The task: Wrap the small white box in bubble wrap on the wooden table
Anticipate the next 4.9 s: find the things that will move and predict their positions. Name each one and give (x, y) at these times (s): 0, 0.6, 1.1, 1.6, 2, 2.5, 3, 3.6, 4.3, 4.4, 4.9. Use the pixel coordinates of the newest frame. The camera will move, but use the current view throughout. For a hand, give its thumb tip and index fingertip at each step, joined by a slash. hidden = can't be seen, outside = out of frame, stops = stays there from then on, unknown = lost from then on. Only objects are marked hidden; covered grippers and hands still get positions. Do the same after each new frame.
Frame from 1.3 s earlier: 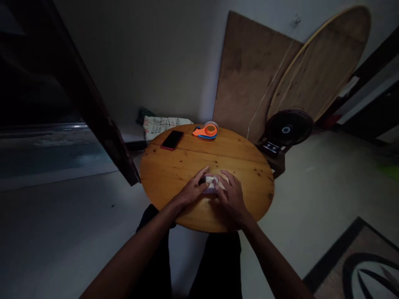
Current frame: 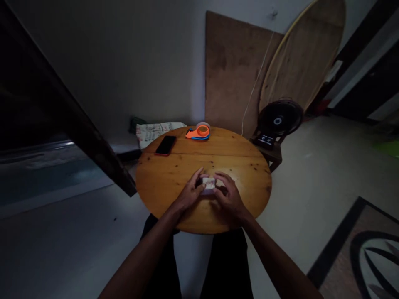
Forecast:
sheet of bubble wrap: (209, 186) (207, 186) (210, 184) (210, 184) (209, 182) (210, 175) (209, 178) (209, 178) (209, 182) (210, 182) (210, 179)
left hand: (206, 184)/(203, 168) (203, 188)/(203, 166) (204, 188)/(203, 167) (205, 186)/(202, 167) (210, 190)/(201, 168) (207, 189)/(201, 170) (205, 191)/(206, 174) (200, 199)/(203, 188) (190, 178)/(191, 179) (197, 177)/(194, 174) (192, 168)/(193, 171)
right hand: (215, 189)/(213, 178) (211, 184)/(209, 185) (217, 178)/(213, 176) (212, 178)/(208, 177) (212, 166)/(209, 169) (225, 177)/(224, 173) (218, 186)/(214, 180) (220, 188)/(218, 184) (228, 181)/(223, 182) (225, 180)/(222, 177) (220, 165)/(218, 171)

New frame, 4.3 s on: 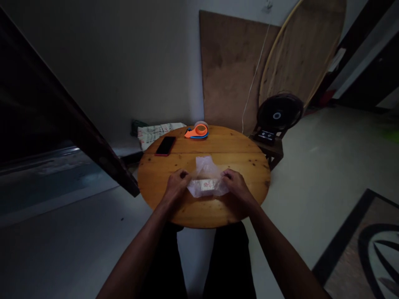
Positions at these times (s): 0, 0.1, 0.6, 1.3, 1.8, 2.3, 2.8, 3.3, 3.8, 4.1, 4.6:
small white box: (207, 186) (207, 186) (207, 186) (207, 186) (207, 186) (207, 186) (206, 182) (238, 173) (244, 175) stops
left hand: (189, 177)/(190, 177) (196, 174)/(193, 172) (191, 166)/(193, 169) (186, 164)/(187, 167) (194, 182)/(201, 168) (190, 212)/(190, 215) (208, 197)/(203, 167) (213, 209)/(211, 182) (212, 205)/(212, 184) (211, 203)/(211, 181) (208, 190)/(205, 171)
right hand: (225, 178)/(222, 179) (223, 176)/(220, 174) (218, 162)/(216, 168) (224, 163)/(223, 162) (215, 182)/(206, 172) (220, 202)/(223, 209) (212, 191)/(208, 176) (239, 180)/(240, 170) (212, 188)/(206, 179) (212, 179)/(211, 173) (215, 190)/(213, 173)

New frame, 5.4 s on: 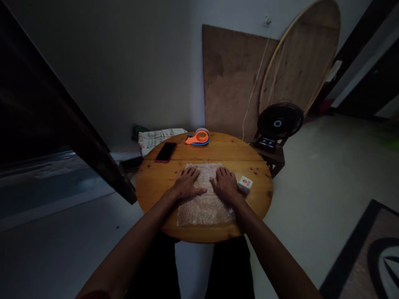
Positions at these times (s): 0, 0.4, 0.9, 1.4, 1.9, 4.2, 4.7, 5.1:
small white box: (245, 184) (245, 184) (245, 184) (245, 184) (245, 184) (241, 225) (229, 202) (220, 185)
sheet of bubble wrap: (206, 195) (205, 195) (206, 194) (208, 190) (210, 191) (202, 202) (206, 198) (206, 191)
left hand: (206, 191)/(201, 171) (200, 180)/(193, 168) (203, 184)/(197, 170) (212, 203)/(209, 182) (211, 186)/(207, 171) (219, 223)/(217, 212) (221, 218)/(215, 189) (209, 210)/(205, 186)
right hand: (212, 178)/(216, 171) (212, 178)/(218, 172) (212, 177)/(219, 169) (215, 176)/(219, 170) (216, 176)/(219, 169) (241, 231)/(225, 210) unknown

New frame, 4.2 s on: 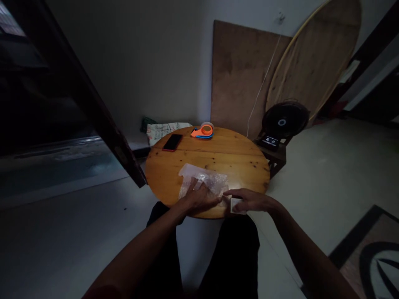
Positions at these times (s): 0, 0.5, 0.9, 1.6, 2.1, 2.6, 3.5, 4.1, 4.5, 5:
small white box: (237, 205) (228, 187) (221, 173) (211, 172) (212, 175) stops
sheet of bubble wrap: (203, 186) (207, 183) (208, 177) (202, 176) (203, 177) stops
left hand: (218, 204)/(217, 196) (220, 200)/(216, 176) (209, 192)/(207, 173) (206, 196)/(202, 171) (206, 198)/(202, 171) (206, 197)/(202, 170) (206, 194)/(206, 172) (208, 197)/(203, 171) stops

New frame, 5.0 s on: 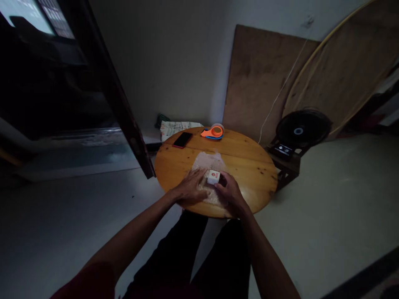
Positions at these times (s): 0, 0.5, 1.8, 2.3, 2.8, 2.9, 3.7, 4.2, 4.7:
sheet of bubble wrap: (209, 176) (207, 175) (209, 174) (209, 168) (208, 165) (208, 166) (212, 167) stops
left hand: (208, 193)/(207, 169) (208, 183)/(210, 166) (206, 181)/(210, 165) (206, 179)/(207, 179) (207, 173)/(206, 174) (208, 174)/(206, 175) (209, 174)/(207, 175) (210, 173)/(211, 171) (211, 172)/(212, 172)
right hand: (216, 184)/(217, 173) (215, 184)/(216, 172) (220, 200)/(216, 200) (219, 187)/(219, 179) (218, 173)/(217, 174) (218, 173)/(217, 174) (218, 175)/(218, 176) (221, 175)/(222, 179) (224, 177)/(219, 173)

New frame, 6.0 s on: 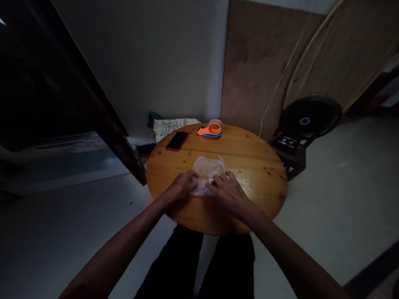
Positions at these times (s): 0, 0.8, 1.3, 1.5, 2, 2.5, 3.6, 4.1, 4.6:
sheet of bubble wrap: (209, 176) (205, 177) (205, 176) (205, 177) (208, 175) (209, 176) (212, 176) (218, 184) (217, 174)
left hand: (195, 183)/(200, 179) (193, 183)/(190, 185) (194, 185)/(186, 190) (195, 188)/(187, 189) (205, 181)/(203, 181) (202, 179)/(196, 186) (211, 186)/(216, 184) (215, 189)/(222, 185) (216, 189)/(221, 187)
right hand: (215, 190)/(208, 187) (213, 189)/(208, 187) (212, 190)/(209, 188) (213, 190)/(209, 188) (211, 189)/(206, 186) (212, 188)/(206, 186) (218, 191)/(214, 184) (199, 172)/(204, 167) unknown

